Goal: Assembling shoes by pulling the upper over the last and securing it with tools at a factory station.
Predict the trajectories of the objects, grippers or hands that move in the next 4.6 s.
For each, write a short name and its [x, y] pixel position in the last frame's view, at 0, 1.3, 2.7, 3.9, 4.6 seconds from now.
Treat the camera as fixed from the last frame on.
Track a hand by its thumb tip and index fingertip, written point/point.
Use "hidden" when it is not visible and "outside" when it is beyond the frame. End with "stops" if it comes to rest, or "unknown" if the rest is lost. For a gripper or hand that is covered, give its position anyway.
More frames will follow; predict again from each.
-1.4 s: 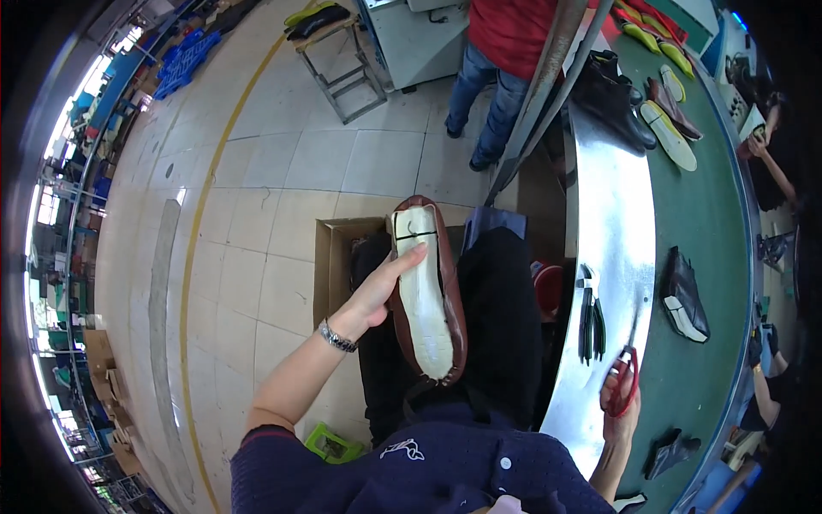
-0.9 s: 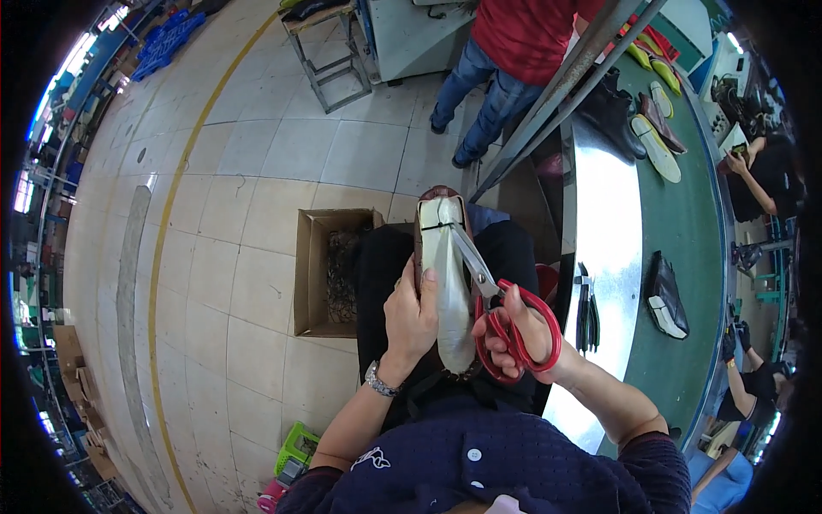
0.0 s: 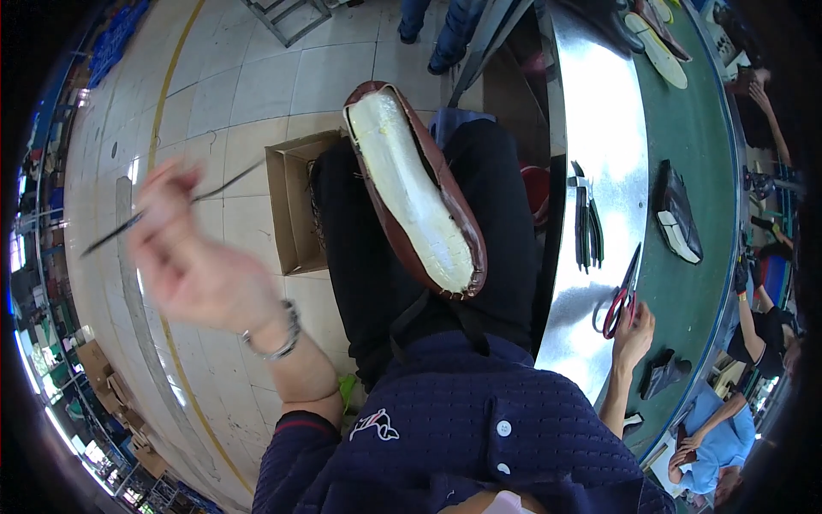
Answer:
brown leather boot on a last: [414, 193] [421, 188] [412, 195] [419, 192] [471, 125]
green-handled lasting pliers: [584, 209] [430, 218] [357, 175] [382, 287] [571, 163]
left hand: [160, 203]/[177, 189] [404, 218]/[380, 203] [397, 201]/[382, 157] [442, 276]/[443, 252] [486, 109]/[477, 95]
right hand: [627, 308]/[642, 300] [485, 240]/[426, 183] [426, 171]/[351, 143] [470, 280]/[381, 257] [560, 181]/[559, 138]

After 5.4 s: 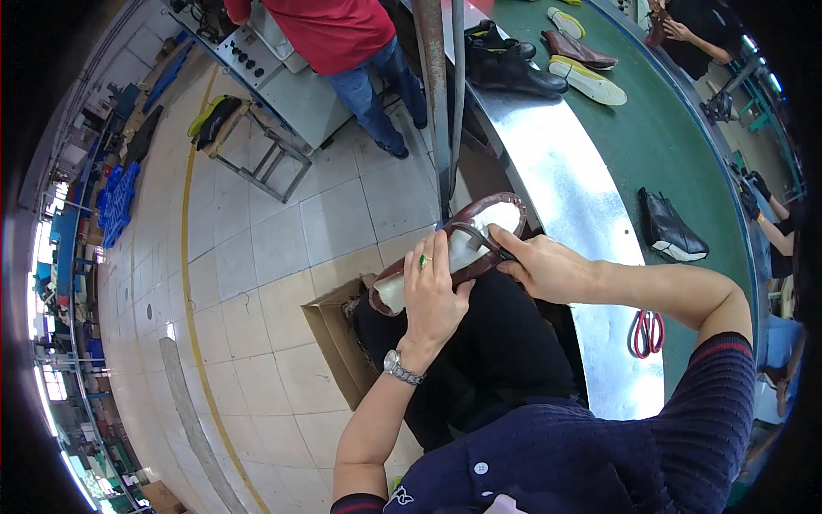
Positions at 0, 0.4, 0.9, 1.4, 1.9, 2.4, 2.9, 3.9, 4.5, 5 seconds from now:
brown leather boot on a last: [452, 253] [450, 246] [444, 243] [445, 241] [439, 244] [441, 242] [433, 244] [434, 331] [459, 367] [474, 390]
green-handled lasting pliers: [493, 247] [473, 205] [479, 209] [476, 212] [452, 237] [441, 243] [417, 240] [522, 307] [518, 389] [527, 404]
left hand: [463, 282]/[440, 233] [465, 273]/[442, 232] [466, 265]/[442, 228] [466, 260]/[440, 227] [463, 262]/[446, 238] [438, 277]/[414, 241] [421, 293]/[391, 255] [453, 347]/[427, 311] [438, 397]/[420, 326] [462, 368]/[455, 349]
right hand: [506, 268]/[492, 230] [491, 224]/[465, 181] [492, 223]/[472, 180] [487, 227]/[464, 188] [474, 245]/[451, 202] [464, 255]/[436, 204] [438, 269]/[414, 215] [520, 304]/[506, 302] [508, 378]/[511, 397] [509, 414]/[552, 409]

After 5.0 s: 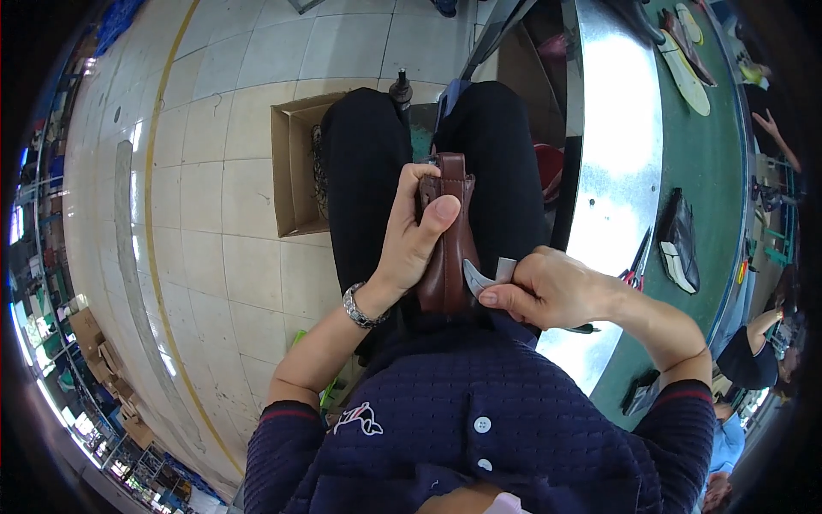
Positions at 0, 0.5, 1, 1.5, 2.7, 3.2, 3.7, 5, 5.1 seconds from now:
brown leather boot on a last: [447, 242] [433, 214] [435, 214] [432, 199] [505, 211] [504, 198] [428, 170] [437, 228] [435, 221]
green-handled lasting pliers: [511, 292] [495, 270] [497, 254] [499, 248] [579, 225] stops
left hand: [450, 198]/[443, 180] [420, 157]/[435, 163] [420, 163]/[435, 166] [424, 144]/[433, 158] [520, 207]/[459, 133] [523, 203]/[460, 125] [410, 139]/[426, 109] [436, 199]/[435, 148] [430, 188]/[436, 142]
right hand: [482, 294]/[527, 318] [461, 271]/[513, 299] [466, 247]/[512, 291] [461, 239]/[515, 288] [523, 239]/[514, 223] [520, 224]/[530, 226] [458, 254]/[455, 168] [445, 268]/[455, 208] [437, 265]/[454, 203]

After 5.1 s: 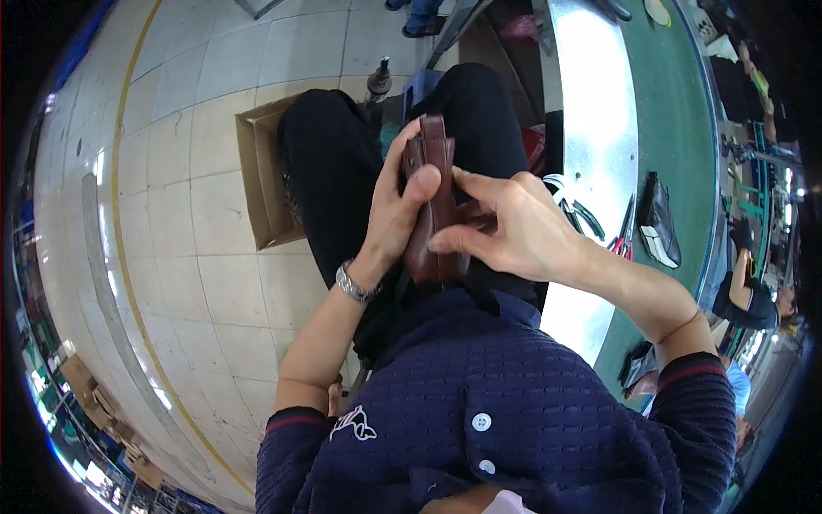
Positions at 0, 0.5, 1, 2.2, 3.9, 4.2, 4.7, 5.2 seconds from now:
brown leather boot on a last: [434, 206] [423, 191] [433, 210] [424, 198] [386, 161] [427, 174] [441, 198] [433, 227]
green-handled lasting pliers: [572, 207] [572, 207] [572, 207] [572, 207] [535, 193] [524, 232] [515, 244] [522, 238]
left hand: [429, 170]/[422, 127] [388, 143]/[414, 120] [434, 168]/[429, 149] [412, 153]/[420, 143] [349, 101]/[377, 103] [399, 126]/[417, 116] [436, 147]/[429, 146] [372, 139]/[438, 167]
right hand: [444, 249]/[450, 185] [451, 278]/[446, 164] [452, 241]/[435, 149] [425, 233]/[432, 135] [527, 199]/[517, 191] [512, 218]/[494, 236] [497, 231]/[499, 264] [518, 245]/[521, 248]

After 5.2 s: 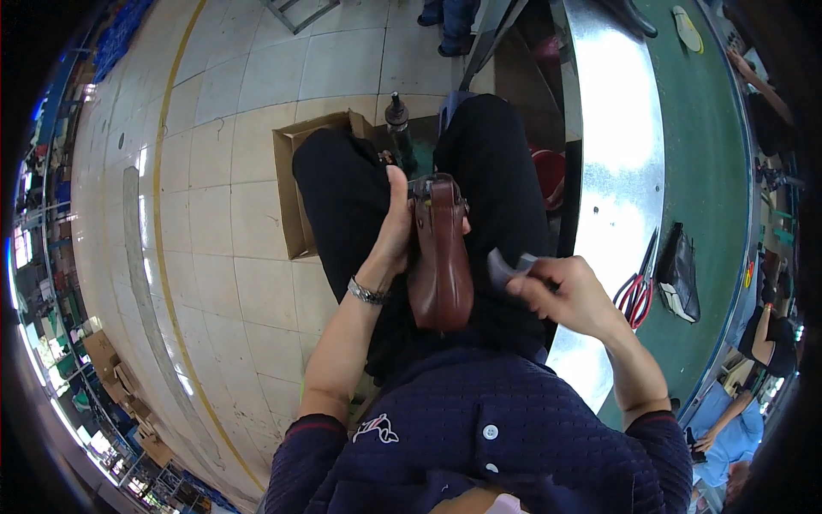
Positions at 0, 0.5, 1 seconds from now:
brown leather boot on a last: [441, 257] [493, 234] [669, 237]
green-handled lasting pliers: [524, 274] [618, 239] [640, 219]
left hand: [384, 171]/[450, 198] [428, 108]/[511, 187] [508, 115]/[533, 136]
right hand: [518, 281]/[524, 283] [567, 253]/[589, 191] [657, 296]/[677, 278]

